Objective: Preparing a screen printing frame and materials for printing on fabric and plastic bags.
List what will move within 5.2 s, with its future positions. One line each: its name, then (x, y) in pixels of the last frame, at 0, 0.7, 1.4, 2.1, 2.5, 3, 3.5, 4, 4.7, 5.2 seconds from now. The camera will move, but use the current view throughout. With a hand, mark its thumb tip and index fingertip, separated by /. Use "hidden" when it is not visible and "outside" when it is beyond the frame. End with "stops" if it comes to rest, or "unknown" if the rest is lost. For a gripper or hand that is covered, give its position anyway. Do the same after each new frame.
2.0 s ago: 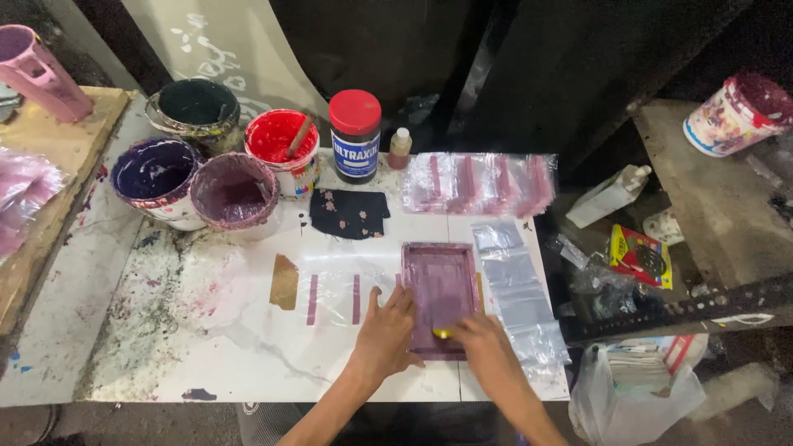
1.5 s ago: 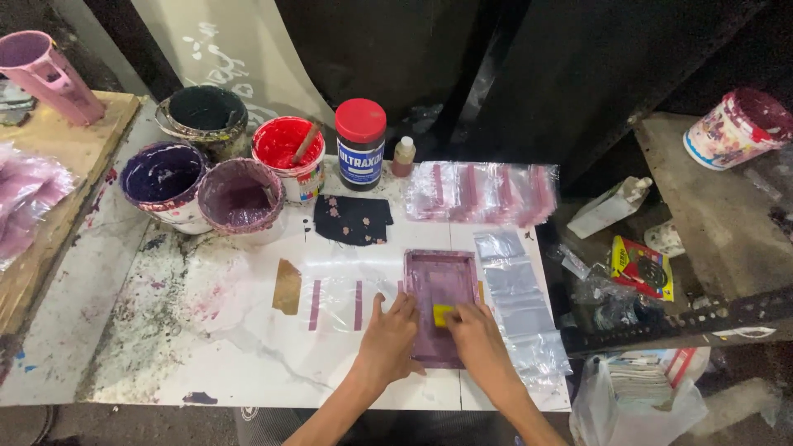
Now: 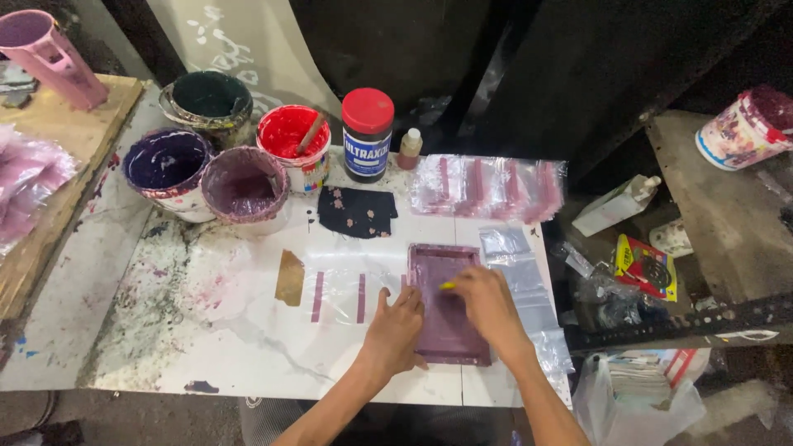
yellow squeegee: (449, 286) (444, 307) (459, 292) (442, 277) (448, 335) (456, 295) (445, 255) (448, 255) stops
left hand: (426, 365)/(417, 306) (427, 366)/(419, 307) (425, 366)/(417, 307) (427, 370)/(413, 313) (427, 367)/(414, 314) (427, 369)/(417, 313) (428, 370)/(416, 316) (435, 366)/(413, 314) (385, 319)/(390, 314) (386, 319)/(387, 325)
right hand: (465, 289)/(445, 287) (461, 312)/(443, 311) (466, 296)/(448, 296) (455, 283)/(441, 284) (461, 340)/(456, 349) (463, 299)/(450, 296) (449, 257)/(443, 252) (463, 254)/(455, 242) (478, 324)/(488, 292) (478, 324)/(485, 293)

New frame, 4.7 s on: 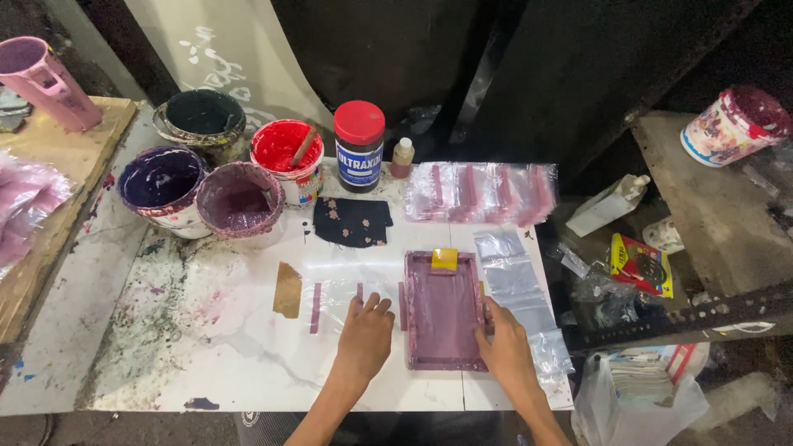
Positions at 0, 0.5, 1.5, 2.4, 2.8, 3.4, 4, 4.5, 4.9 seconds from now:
purple screen printing frame: (445, 311) (445, 310) (445, 310) (445, 310) (446, 309) (450, 312) (434, 306) (310, 318) (269, 319)
left hand: (384, 327)/(389, 321) (384, 327)/(386, 333) (383, 328)/(388, 336) (384, 327)/(389, 332) (385, 327)/(389, 333) (384, 312)/(396, 309) (388, 309)/(395, 297) (261, 309)/(275, 323) (221, 313)/(236, 338)
right hand: (476, 328)/(484, 296) (476, 328)/(482, 297) (477, 328)/(479, 299) (476, 325)/(479, 300) (478, 326)/(480, 300) (481, 325)/(482, 300) (462, 318)/(462, 288) (353, 320)/(344, 311) (312, 315)/(304, 302)

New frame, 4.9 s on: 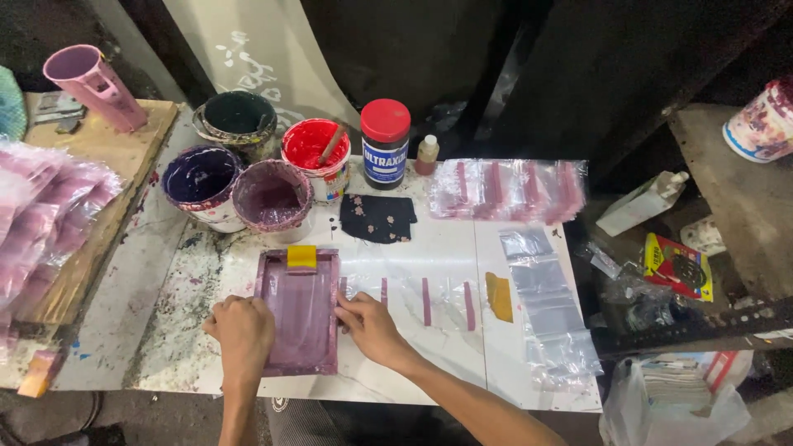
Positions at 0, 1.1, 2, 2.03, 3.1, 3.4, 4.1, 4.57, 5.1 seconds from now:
purple screen printing frame: (297, 312) (273, 307) stops
clear plastic bag strip with purple stripes: (406, 302) (406, 302) (407, 303) (407, 303) (428, 303) (429, 302) (478, 240) (517, 187) (515, 185)
left hand: (253, 306)/(266, 329) (318, 287)/(324, 271) (419, 296)/(441, 267) (420, 296)/(444, 265) (356, 291)/(361, 259) (358, 292)/(365, 259) (408, 221)/(406, 191) (450, 169)/(445, 152) (453, 172)/(449, 156)
right hand: (337, 310)/(330, 297) (447, 273)/(442, 267) (482, 292)/(481, 286) (483, 292)/(482, 285) (511, 296)/(522, 294) (512, 301)/(519, 300) (559, 244)/(555, 237) (592, 183)/(588, 172) (589, 178)/(582, 170)

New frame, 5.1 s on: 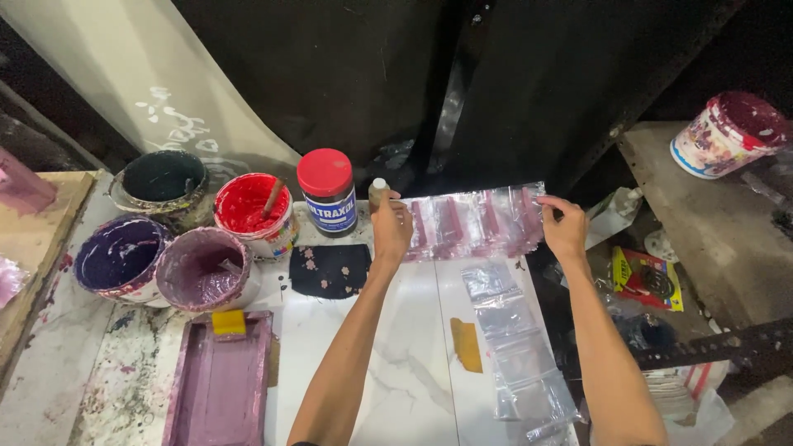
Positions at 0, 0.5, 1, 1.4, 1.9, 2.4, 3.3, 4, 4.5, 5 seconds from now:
black floral cloth: (330, 270) (321, 275) (363, 309) (398, 343) (405, 377) (385, 367) (414, 378) (406, 347) (378, 374) (315, 346)
left hand: (405, 214)/(400, 198) (368, 251)/(362, 234) (382, 323)/(376, 300) (422, 339)/(401, 307) (422, 377)/(433, 352) (393, 364)/(406, 333) (440, 383)/(434, 345) (431, 341)/(421, 306) (376, 351)/(375, 321) (393, 340)/(390, 298)
right hand: (545, 207)/(537, 199) (512, 251)/(510, 263) (439, 322)/(437, 314) (444, 317)/(440, 309) (453, 319)/(449, 312) (434, 331)/(430, 324) (448, 334)/(443, 324) (442, 334)/(434, 326) (386, 367)/(384, 331) (300, 349)/(292, 323)

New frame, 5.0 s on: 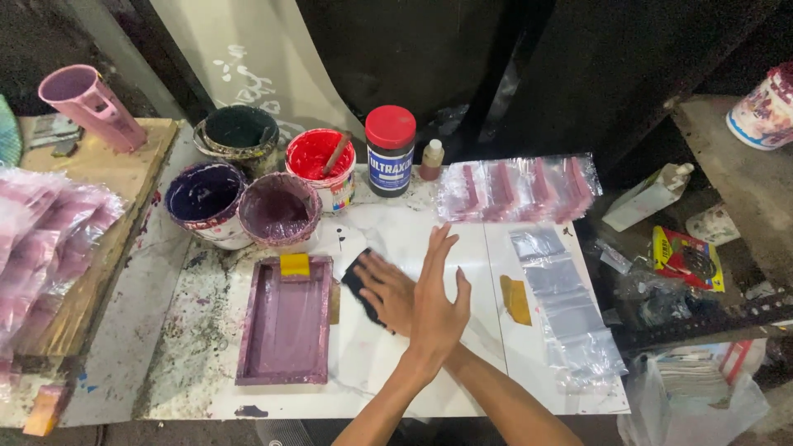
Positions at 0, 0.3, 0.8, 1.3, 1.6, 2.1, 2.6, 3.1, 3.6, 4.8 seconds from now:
black floral cloth: (372, 290) (373, 328) (390, 352) (396, 342) (394, 375) (400, 376) (406, 319) (409, 334) (417, 370) (458, 290)
left hand: (459, 275)/(458, 234) (464, 276)/(465, 237) (423, 265)/(411, 229) (380, 259)/(369, 233) (389, 258)/(378, 233) (404, 258)/(389, 229) (395, 256)/(383, 227) (390, 250)/(381, 225) (396, 255)/(386, 231) (406, 258)/(395, 237)
right hand: (360, 290)/(352, 267) (364, 334)/(342, 315) (420, 360)/(374, 361) (384, 338)/(378, 324) (404, 373)/(355, 372) (387, 383)/(364, 368) (382, 312)/(377, 294) (404, 339)/(391, 310) (407, 381)/(387, 347) (443, 297)/(443, 265)

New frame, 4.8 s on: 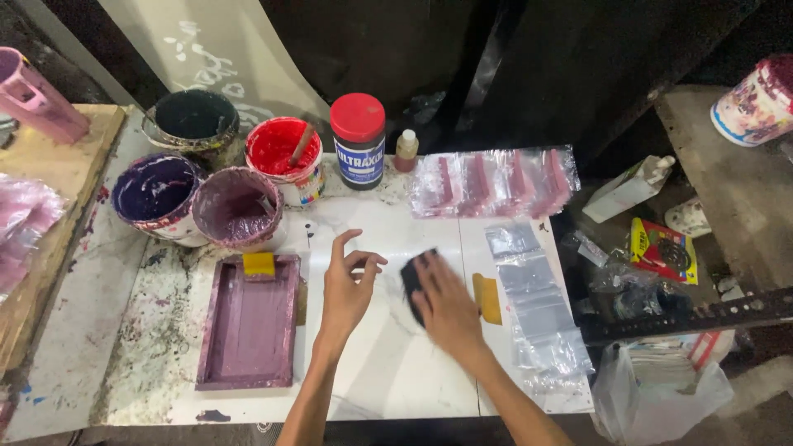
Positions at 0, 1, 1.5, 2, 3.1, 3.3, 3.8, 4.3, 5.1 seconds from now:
black floral cloth: (429, 287) (370, 334) (358, 297) (366, 272) (381, 282) (358, 373) (390, 322) (419, 262) (448, 296)
left hand: (372, 258)/(362, 235) (346, 261)/(335, 238) (322, 282)/(314, 246) (331, 280)/(322, 241) (331, 274)/(324, 242) (335, 272)/(329, 244) (356, 278)/(350, 254) (343, 276)/(335, 252) (338, 277)/(325, 254)
right hand: (413, 295)/(414, 261) (351, 329)/(340, 296) (335, 303)/(326, 276) (345, 282)/(340, 254) (364, 292)/(356, 260) (340, 382)/(324, 345) (380, 327)/(366, 289) (391, 263)/(404, 232) (420, 297)/(428, 262)

